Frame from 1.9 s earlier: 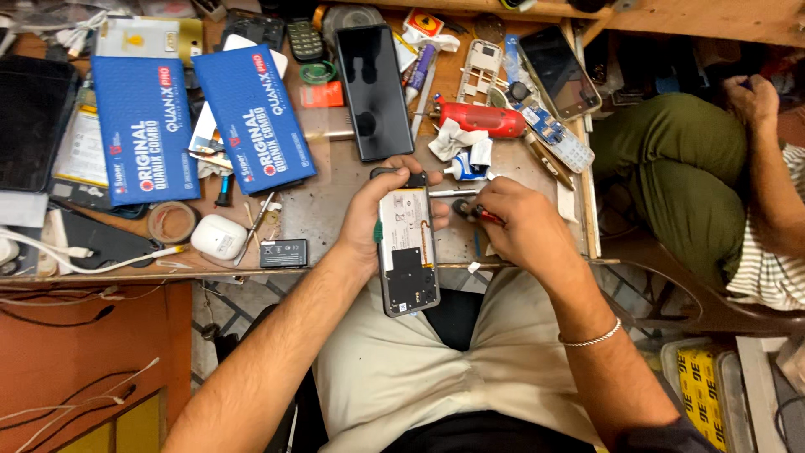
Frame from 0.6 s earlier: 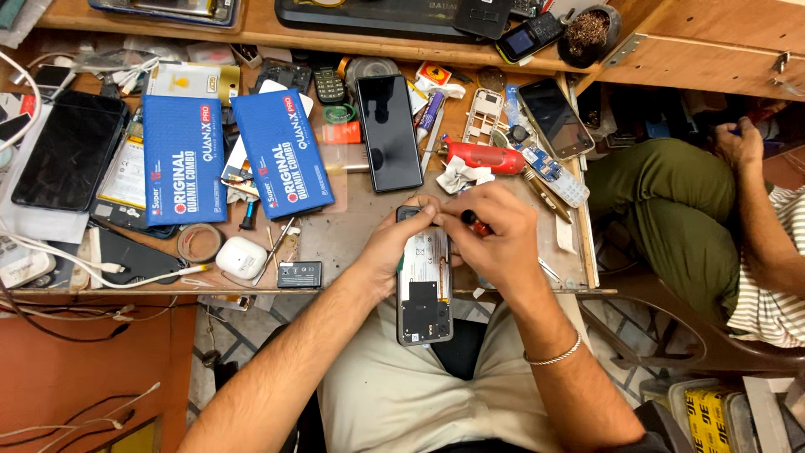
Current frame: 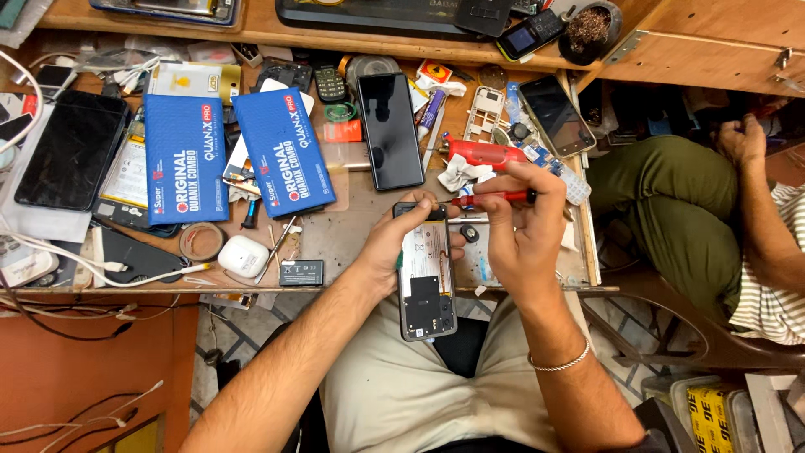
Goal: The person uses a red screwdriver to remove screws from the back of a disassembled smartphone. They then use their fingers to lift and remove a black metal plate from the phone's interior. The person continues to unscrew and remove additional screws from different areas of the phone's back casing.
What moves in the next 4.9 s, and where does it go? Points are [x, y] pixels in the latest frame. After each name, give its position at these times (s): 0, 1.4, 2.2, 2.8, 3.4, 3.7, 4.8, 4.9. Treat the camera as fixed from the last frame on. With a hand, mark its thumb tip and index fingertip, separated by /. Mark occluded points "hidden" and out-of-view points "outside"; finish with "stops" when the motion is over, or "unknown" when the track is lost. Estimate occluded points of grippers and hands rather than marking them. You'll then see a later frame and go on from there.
red precision screwdriver: [488, 198] [455, 200] [454, 193] [455, 195] [454, 202] [458, 198] [420, 168] [420, 168]
left hand: [426, 200]/[433, 206] [394, 184]/[442, 198] [399, 186]/[455, 208] [409, 188]/[459, 215] [407, 188]/[454, 197] [413, 189]/[451, 201] [446, 218]/[462, 233] [448, 220]/[467, 233]
right hand: [489, 192]/[515, 164] [462, 202]/[468, 181] [445, 203]/[459, 183] [446, 201]/[454, 184] [435, 195]/[458, 196] [442, 193]/[464, 190] [413, 170]/[424, 158] [411, 172]/[424, 160]

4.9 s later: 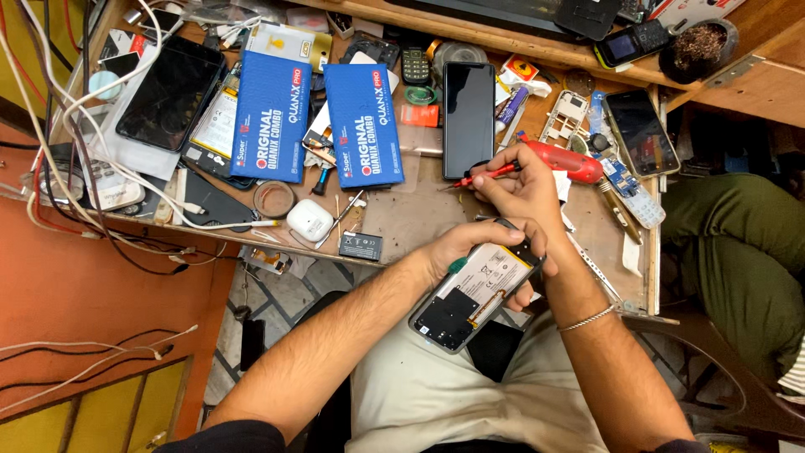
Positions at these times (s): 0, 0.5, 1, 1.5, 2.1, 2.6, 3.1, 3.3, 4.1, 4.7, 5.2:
opened smartphone with exposed battery: [475, 287] [466, 273] [473, 279] [472, 278] [474, 279] [471, 278] [473, 283] [477, 283] [477, 281] [479, 285] [481, 287]
red precision screwdriver: [489, 175] [574, 192] [539, 229] [542, 229] [539, 227] [537, 225] [514, 209] [528, 209] [523, 208] [525, 200] [524, 208]
left hand: [516, 233]/[533, 249] [462, 178]/[509, 215] [478, 190]/[536, 203] [478, 190]/[536, 208] [478, 191]/[537, 210] [472, 189]/[524, 212] [461, 184]/[521, 216] [463, 186]/[524, 219] stops
right hand: [479, 178]/[494, 167] [586, 189]/[600, 184] [538, 227]/[561, 221] [537, 226]/[562, 221] [538, 223]/[560, 221] [524, 222]/[550, 218] [499, 226]/[515, 197] [500, 213]/[516, 191] [504, 211]/[524, 194] [498, 209]/[520, 185] [501, 215]/[514, 200]

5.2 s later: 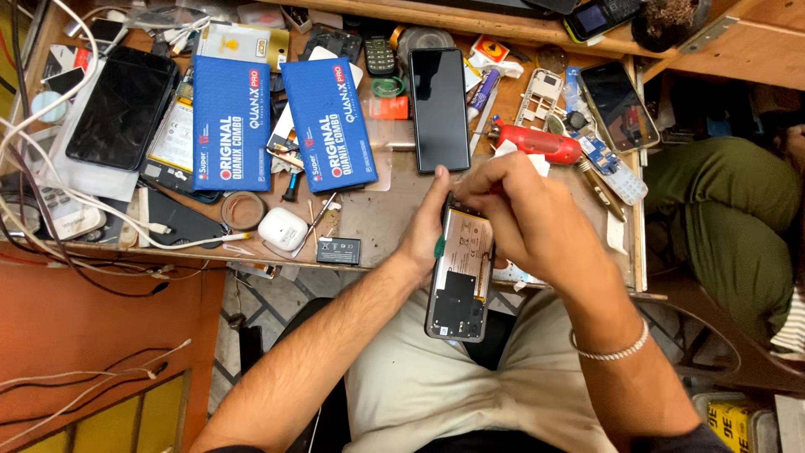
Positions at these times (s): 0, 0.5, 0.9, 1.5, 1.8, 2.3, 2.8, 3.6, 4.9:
red precision screwdriver: [493, 186] [493, 194] [666, 226] [632, 254] [554, 247] [523, 241] [541, 215] [525, 218] [484, 209]
left hand: [435, 169]/[502, 202] [437, 175]/[488, 190] [452, 198]/[467, 195] [446, 195]/[472, 184] [451, 195]/[488, 184] [447, 183]/[494, 197] [485, 211]/[495, 216] [472, 203]/[477, 208] [468, 192]/[468, 199]
right hand: [470, 195]/[481, 178] [462, 209]/[493, 177] [668, 217]/[712, 198] [612, 249]/[657, 219] [538, 250]/[539, 237] [528, 250]/[525, 237] [513, 211]/[515, 205] [506, 209]/[502, 207] [473, 217]/[482, 192]

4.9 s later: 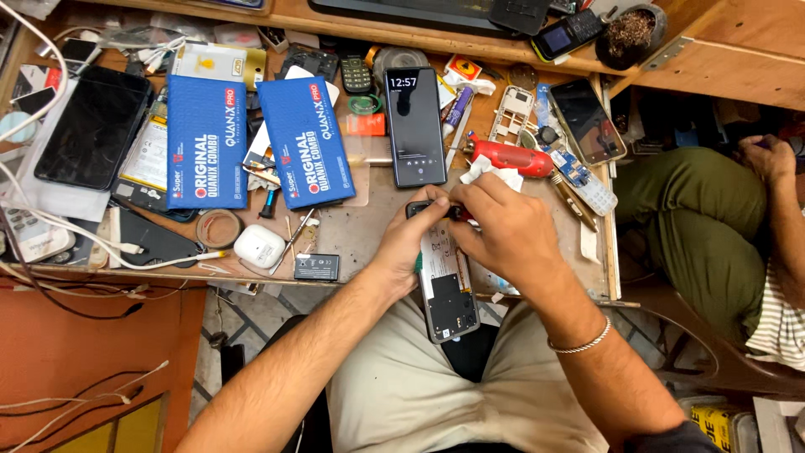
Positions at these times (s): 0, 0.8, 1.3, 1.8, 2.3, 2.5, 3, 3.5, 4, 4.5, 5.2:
red precision screwdriver: [460, 214] [460, 222] [469, 222] [559, 220] [520, 217] [518, 217] [508, 216] [520, 212] [521, 219] [519, 220] [508, 223]
left hand: [445, 198]/[446, 206] [447, 200]/[453, 207] [450, 204]/[457, 209] [451, 206]/[456, 214] [452, 205]/[455, 217] [453, 206]/[456, 217] [450, 208]/[456, 218] [429, 190]/[461, 208] [429, 189]/[476, 196] stops
right hand: [450, 222]/[458, 198] [452, 225]/[465, 197] [458, 218]/[468, 202] [582, 216]/[554, 205] [527, 216]/[554, 198] [524, 215]/[550, 199] [513, 221]/[524, 198] [529, 213]/[548, 196] [533, 215]/[547, 201] [528, 215]/[542, 201] [505, 228]/[515, 205]

